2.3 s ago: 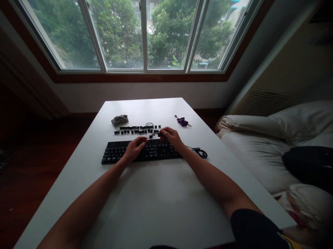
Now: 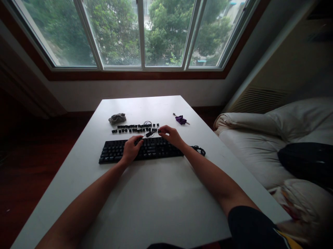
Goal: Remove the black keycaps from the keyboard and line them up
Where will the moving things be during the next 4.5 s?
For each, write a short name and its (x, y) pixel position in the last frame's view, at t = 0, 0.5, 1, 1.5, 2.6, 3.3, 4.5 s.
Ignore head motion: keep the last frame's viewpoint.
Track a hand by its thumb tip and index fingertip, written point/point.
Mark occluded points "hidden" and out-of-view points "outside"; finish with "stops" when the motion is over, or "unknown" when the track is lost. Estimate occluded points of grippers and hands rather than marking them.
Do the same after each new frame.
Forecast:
thin metal keycap puller: (158, 131) (158, 131) (162, 130) (162, 129) (151, 136) (151, 137) (160, 130)
left hand: (142, 140)/(144, 137) (142, 140)/(144, 137) (142, 141)/(144, 137) (142, 141)/(143, 137) (144, 143)/(146, 138) (145, 143)/(144, 140) (150, 150)/(152, 146)
right hand: (160, 134)/(159, 131) (161, 134)/(160, 130) (163, 132)/(162, 130) (162, 131)/(161, 128) (151, 138)/(150, 136) (152, 141)/(150, 140) (161, 128)/(160, 134)

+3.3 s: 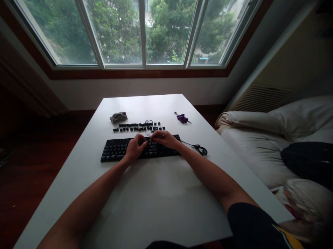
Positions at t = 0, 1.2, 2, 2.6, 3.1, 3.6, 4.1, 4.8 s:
thin metal keycap puller: (153, 136) (161, 129) (155, 143) hidden hidden (153, 140) (166, 127) (170, 128)
black keycap: hidden hidden hidden hidden hidden (150, 141) (163, 127) (167, 128)
left hand: (147, 142)/(145, 139) (151, 149)/(154, 145) (151, 148)/(152, 145) (150, 146)/(150, 143) (150, 146)/(149, 145) (149, 144)/(149, 142) (150, 146)/(151, 144) (150, 147)/(152, 146)
right hand: (154, 140)/(152, 139) (162, 127)/(162, 132) (156, 145)/(153, 145) (154, 145)/(154, 147) (154, 145)/(151, 142) (153, 144)/(151, 139) (165, 129)/(164, 126) (169, 129)/(169, 127)

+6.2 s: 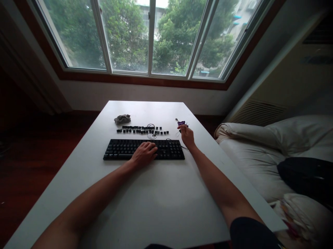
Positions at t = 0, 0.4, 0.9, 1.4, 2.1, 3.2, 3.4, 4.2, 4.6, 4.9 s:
thin metal keycap puller: (181, 129) (180, 134) (182, 132) (176, 136) (179, 133) (177, 134) (180, 133) (181, 133) (175, 137) (174, 136)
left hand: (156, 155)/(158, 150) (165, 159)/(167, 153) (170, 159)/(172, 151) stops
right hand: (182, 127)/(178, 129) (178, 133)/(177, 132) (177, 136)/(177, 136) (175, 137)/(173, 136) (177, 134)/(176, 135) (174, 137)/(174, 139) (176, 135)/(176, 139) (177, 135)/(176, 139) (173, 138)/(174, 140) (171, 138)/(173, 140)

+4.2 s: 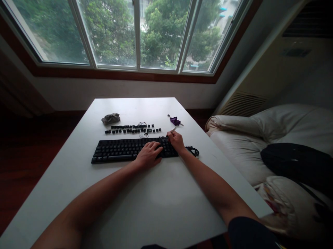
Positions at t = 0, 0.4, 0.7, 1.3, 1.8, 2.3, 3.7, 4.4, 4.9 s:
thin metal keycap puller: (173, 130) (167, 135) (165, 134) (174, 130) (169, 135) (167, 138) (163, 137) (158, 139) (158, 140)
left hand: (161, 158)/(164, 149) (161, 158)/(164, 148) (161, 159)/(164, 149) (161, 158)/(164, 149) (157, 147)/(157, 142) (154, 144)/(157, 142) stops
right hand: (169, 132)/(167, 136) (164, 136)/(166, 138) (162, 136)/(165, 138) (170, 131)/(170, 136) (163, 137)/(163, 140) (161, 138)/(162, 143) (163, 136)/(163, 141) (157, 143)/(156, 140) (157, 145)/(157, 141)

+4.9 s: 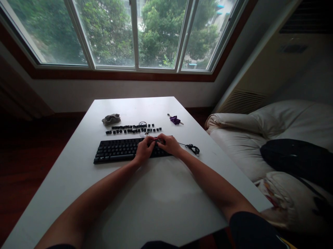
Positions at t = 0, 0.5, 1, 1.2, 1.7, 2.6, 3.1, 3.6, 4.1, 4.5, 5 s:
thin metal keycap puller: (159, 140) (168, 129) (166, 128) (168, 125) (166, 128) (168, 129) (170, 130) (170, 130) (170, 130) (167, 133) (171, 129)
black keycap: (156, 139) (164, 129) stops
left hand: (155, 142)/(155, 141) (161, 156)/(162, 147) stops
right hand: (158, 144)/(157, 140) (166, 131)/(166, 128) (165, 130)/(165, 127) (166, 126)/(166, 125) (164, 126)/(165, 130) (165, 130)/(167, 132) (166, 130)/(168, 133) (168, 133)/(169, 134) (168, 132)/(169, 134) (165, 135)/(167, 135) (169, 132)/(170, 134)

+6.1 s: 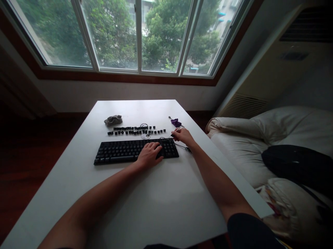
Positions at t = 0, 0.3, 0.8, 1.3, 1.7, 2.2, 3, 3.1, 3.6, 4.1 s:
thin metal keycap puller: (176, 130) (173, 131) (166, 137) (165, 137) (170, 134) (176, 131) (173, 134) (174, 134) (179, 132) (179, 131)
left hand: (163, 157)/(163, 148) (161, 151)/(161, 143) (158, 148)/(159, 144) (158, 147)/(161, 145) (160, 149)/(160, 146) stops
right hand: (172, 132)/(173, 135) (169, 133)/(170, 137) (163, 140)/(164, 142) (163, 140)/(164, 142) (164, 139)/(166, 141) (172, 134)/(173, 136) (171, 137)/(172, 138) (171, 138)/(172, 139) (174, 136)/(176, 137) (174, 135)/(176, 136)

